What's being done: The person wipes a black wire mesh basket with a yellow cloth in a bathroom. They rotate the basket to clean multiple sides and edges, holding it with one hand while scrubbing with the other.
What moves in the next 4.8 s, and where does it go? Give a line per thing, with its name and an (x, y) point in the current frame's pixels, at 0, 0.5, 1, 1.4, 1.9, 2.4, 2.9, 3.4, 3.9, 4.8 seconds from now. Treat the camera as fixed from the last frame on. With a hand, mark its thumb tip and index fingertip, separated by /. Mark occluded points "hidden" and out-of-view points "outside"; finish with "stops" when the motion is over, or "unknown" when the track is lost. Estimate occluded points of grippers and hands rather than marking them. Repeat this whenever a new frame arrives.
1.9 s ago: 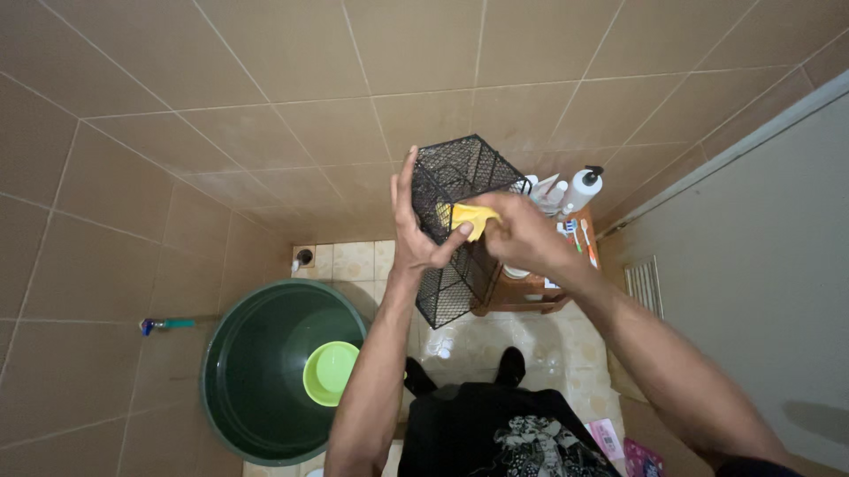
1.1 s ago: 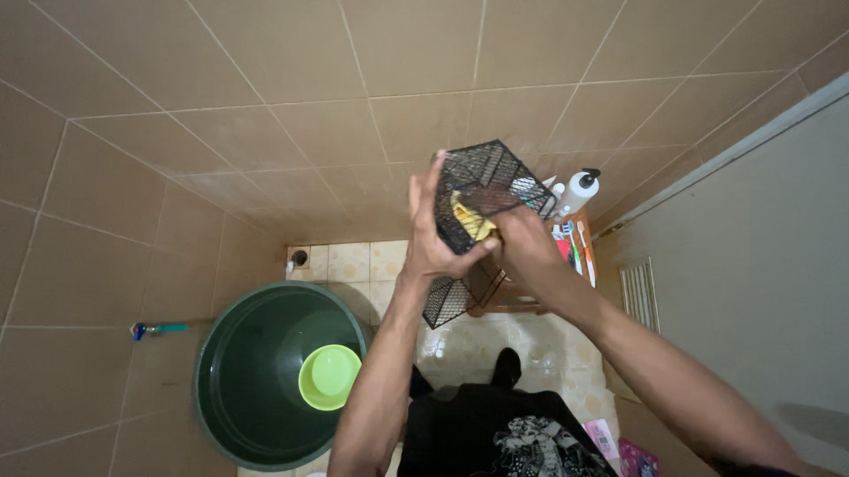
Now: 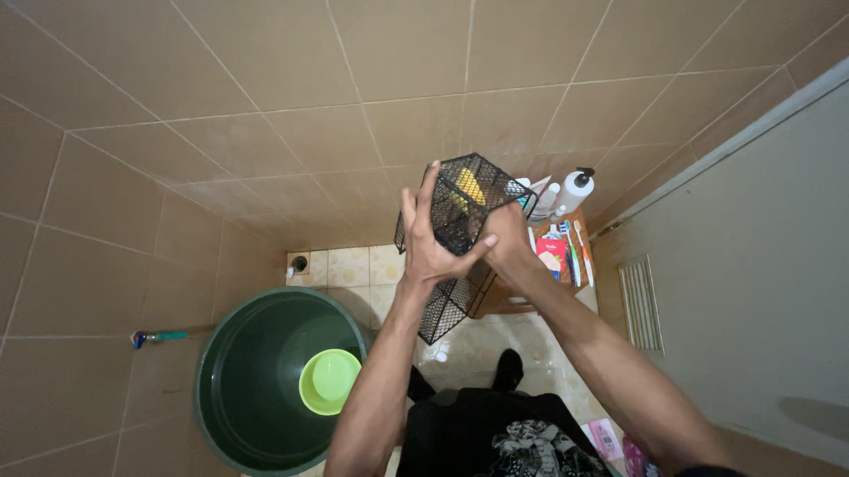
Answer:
black wire mesh basket: (466, 228) (472, 232) (472, 235) (479, 236) (480, 230) (469, 227) (450, 227) (478, 217) (478, 214) (467, 166)
yellow cloth: (468, 189) (455, 199) (457, 229) (491, 243) (489, 249) (486, 247) (580, 206) (541, 177) (537, 179) (493, 222)
left hand: (495, 237)/(436, 165) (491, 240)/(435, 167) (484, 242)/(437, 169) (499, 255)/(445, 172) (493, 251)/(442, 169) (484, 236)/(427, 162) (443, 242)/(387, 165) (487, 272)/(414, 169) (449, 197)/(426, 160) (443, 183)/(414, 150)
right hand: (476, 216)/(469, 202) (465, 216)/(458, 196) (484, 246)/(475, 242) (511, 257)/(486, 240) (508, 265)/(483, 239) (508, 280)/(485, 231) (581, 209)/(578, 181) (536, 195)/(530, 167) (534, 201)/(534, 171) (497, 255)/(491, 207)

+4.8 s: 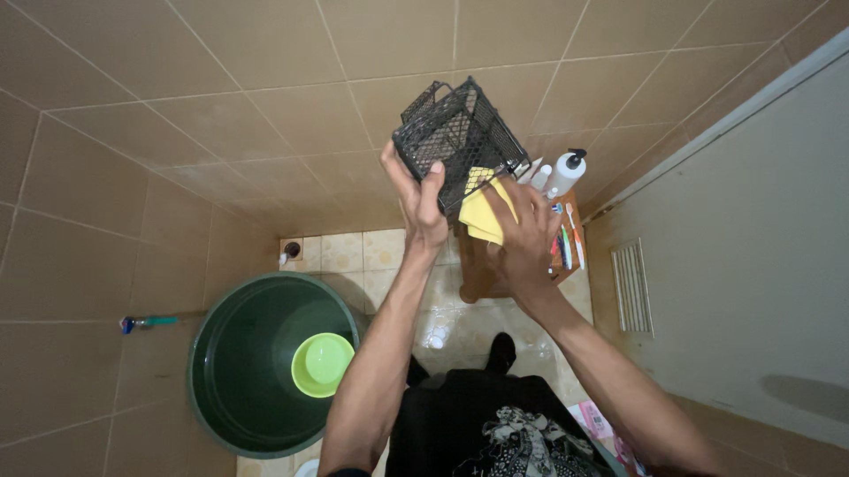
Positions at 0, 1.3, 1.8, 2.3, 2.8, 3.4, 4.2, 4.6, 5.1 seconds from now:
black wire mesh basket: (459, 148) (460, 143) (444, 165) (470, 179) (471, 164) (457, 169) (430, 146) (429, 150) (423, 146)
yellow cloth: (486, 207) (493, 221) (591, 202) (534, 150) (537, 147) (535, 149) (558, 157) (510, 206) (472, 252)
left hand: (434, 166)/(404, 132) (430, 169)/(400, 131) (436, 201)/(399, 151) (475, 243)/(454, 186) (458, 217)/(424, 156) (427, 171)/(470, 188) (404, 167)/(431, 162) (381, 159)/(414, 147) (380, 162)/(406, 151)
right hand: (490, 241)/(483, 191) (491, 250)/(479, 205) (600, 203)/(594, 178) (537, 161)/(517, 138) (528, 171)/(522, 145) (537, 165)/(524, 144) (572, 159)/(562, 144) (513, 234)/(506, 194) (474, 273)/(466, 245)

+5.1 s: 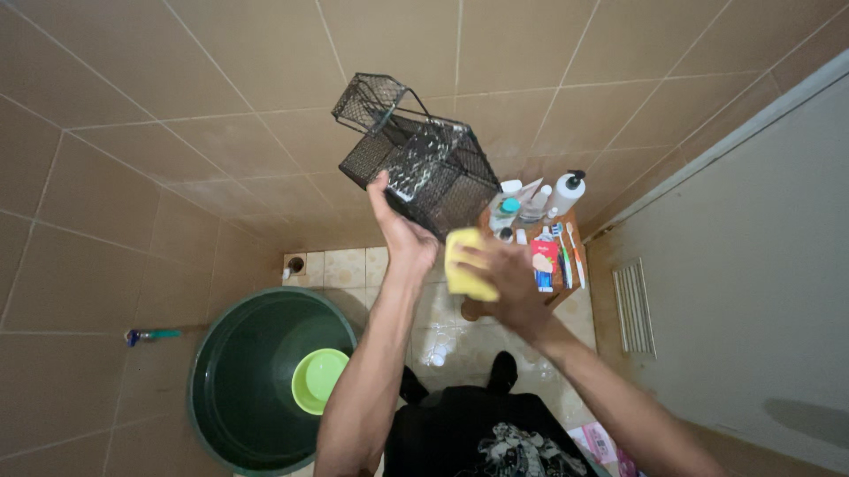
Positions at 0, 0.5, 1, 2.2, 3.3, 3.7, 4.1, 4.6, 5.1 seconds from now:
black wire mesh basket: (422, 162) (401, 150) (386, 148) (386, 148) (386, 143) (385, 145) (381, 147) (388, 145) (389, 148)
yellow cloth: (468, 264) (520, 236) (470, 272) (488, 267) (500, 225) (482, 227) (497, 226) (474, 268) (505, 227)
left hand: (381, 176)/(406, 166) (402, 197)/(401, 182) (420, 216)/(382, 188) (419, 203)/(387, 192) (420, 207)/(372, 188) (424, 214)/(370, 192) (420, 214)/(372, 192) (422, 214)/(375, 191) (427, 216)/(376, 196)
right hand: (470, 285)/(462, 257) (525, 244)/(513, 219) (459, 303)/(450, 267) (486, 286)/(475, 259) (527, 248)/(494, 213) (481, 269)/(482, 221) (509, 261)/(490, 224) (502, 277)/(472, 250) (510, 261)/(494, 226)

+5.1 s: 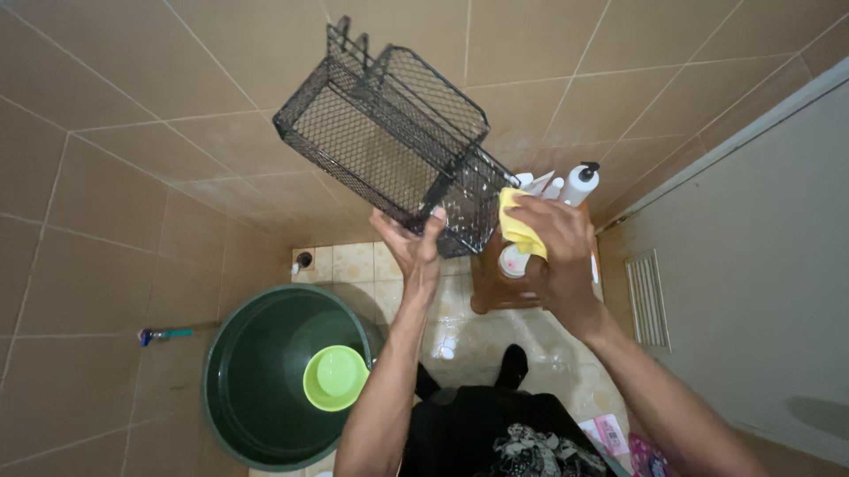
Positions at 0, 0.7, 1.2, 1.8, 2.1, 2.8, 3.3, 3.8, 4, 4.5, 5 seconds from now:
black wire mesh basket: (397, 146) (402, 141) (411, 140) (407, 147) (410, 145) (414, 145) (421, 147) (420, 140) (424, 139) (416, 136) (407, 137)
yellow cloth: (519, 224) (511, 216) (505, 224) (512, 222) (494, 240) (495, 248) (513, 231) (493, 257) (521, 226) (512, 230) (536, 233)
left hand: (438, 215)/(385, 194) (446, 219)/(384, 191) (454, 223)/(385, 191) (454, 229)/(388, 196) (454, 230)/(383, 197) (459, 230)/(391, 193) (466, 235)/(392, 194) (466, 233)/(394, 190) (472, 234)/(396, 190) (466, 232)/(393, 191) (456, 227)/(383, 191)
right hand: (525, 259)/(508, 224) (527, 253)/(502, 212) (516, 248)/(500, 212) (526, 259)/(502, 216) (477, 287)/(486, 237) (479, 290)/(486, 241) (527, 249)/(504, 215) (516, 274)/(484, 245) (530, 244)/(519, 204) (527, 247)/(507, 209) (553, 260)/(528, 207)

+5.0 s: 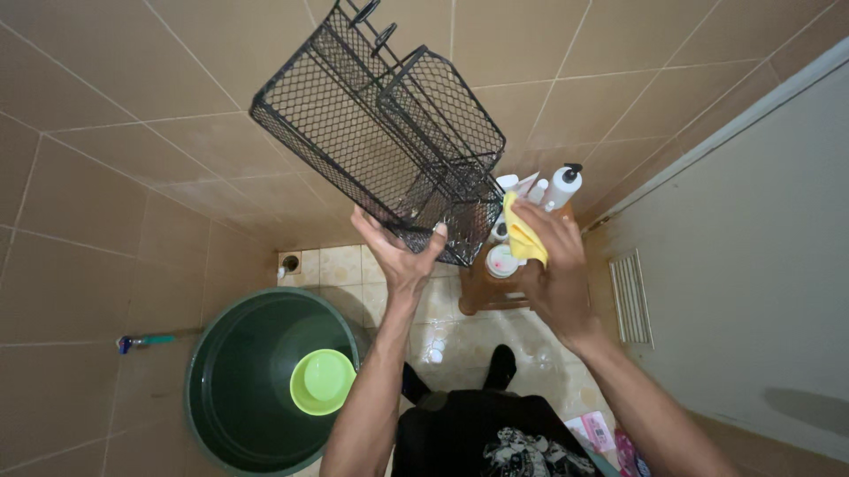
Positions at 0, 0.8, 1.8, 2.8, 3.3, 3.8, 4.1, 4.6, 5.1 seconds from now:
black wire mesh basket: (390, 135) (370, 132) (355, 135) (370, 130) (377, 131) stops
yellow cloth: (521, 231) (499, 225) (502, 226) (489, 217) (490, 228) (516, 224) (517, 224) (517, 226) (483, 252)
left hand: (441, 226)/(366, 191) (426, 224)/(349, 193) (416, 219)/(346, 190) (433, 225)/(349, 194) (439, 228)/(351, 197) (442, 231)/(361, 192) (443, 232)/(355, 194) (445, 229)/(361, 192) (442, 228)/(363, 190)
right hand: (539, 257)/(513, 205) (519, 253)/(492, 202) (524, 253)/(496, 209) (508, 255)/(482, 209) (515, 251)/(486, 212) (524, 222)/(508, 204) (525, 221)/(509, 200) (523, 229)/(506, 207) (476, 281)/(469, 234)

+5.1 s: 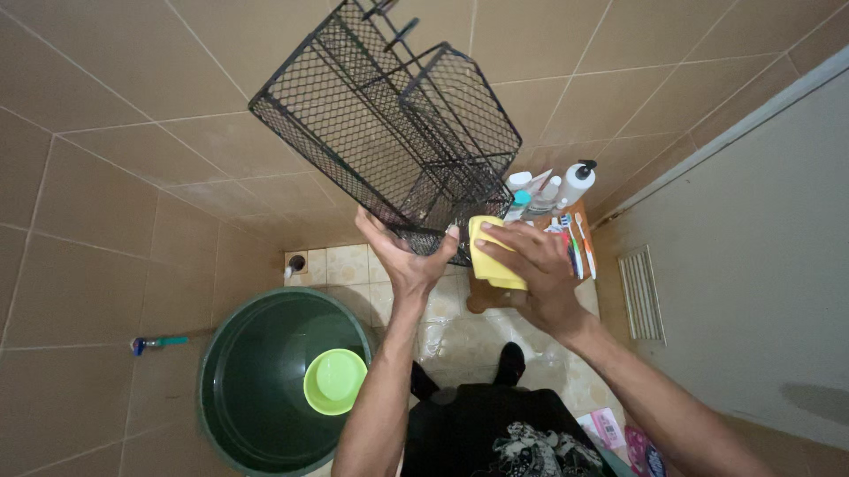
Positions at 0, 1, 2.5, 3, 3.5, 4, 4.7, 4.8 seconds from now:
black wire mesh basket: (394, 133) (386, 133) (384, 127) (391, 124) (386, 131) (391, 131) (432, 135) (433, 137)
yellow cloth: (495, 253) (491, 276) (528, 255) (493, 271) (511, 238) (508, 269) (487, 251) (485, 273)
left hand: (454, 228)/(375, 191) (442, 217)/(371, 187) (448, 220)/(364, 188) (453, 221)/(374, 190) (449, 219)/(371, 191) (438, 215)/(372, 182) (443, 208)/(394, 169) (441, 209)/(400, 172)
right hand: (487, 282)/(481, 235) (497, 288)/(482, 265) (540, 270)/(511, 238) (506, 285)/(477, 264) (507, 272)/(499, 231) (504, 304)/(482, 275) (503, 280)/(462, 263) (494, 296)/(459, 293)

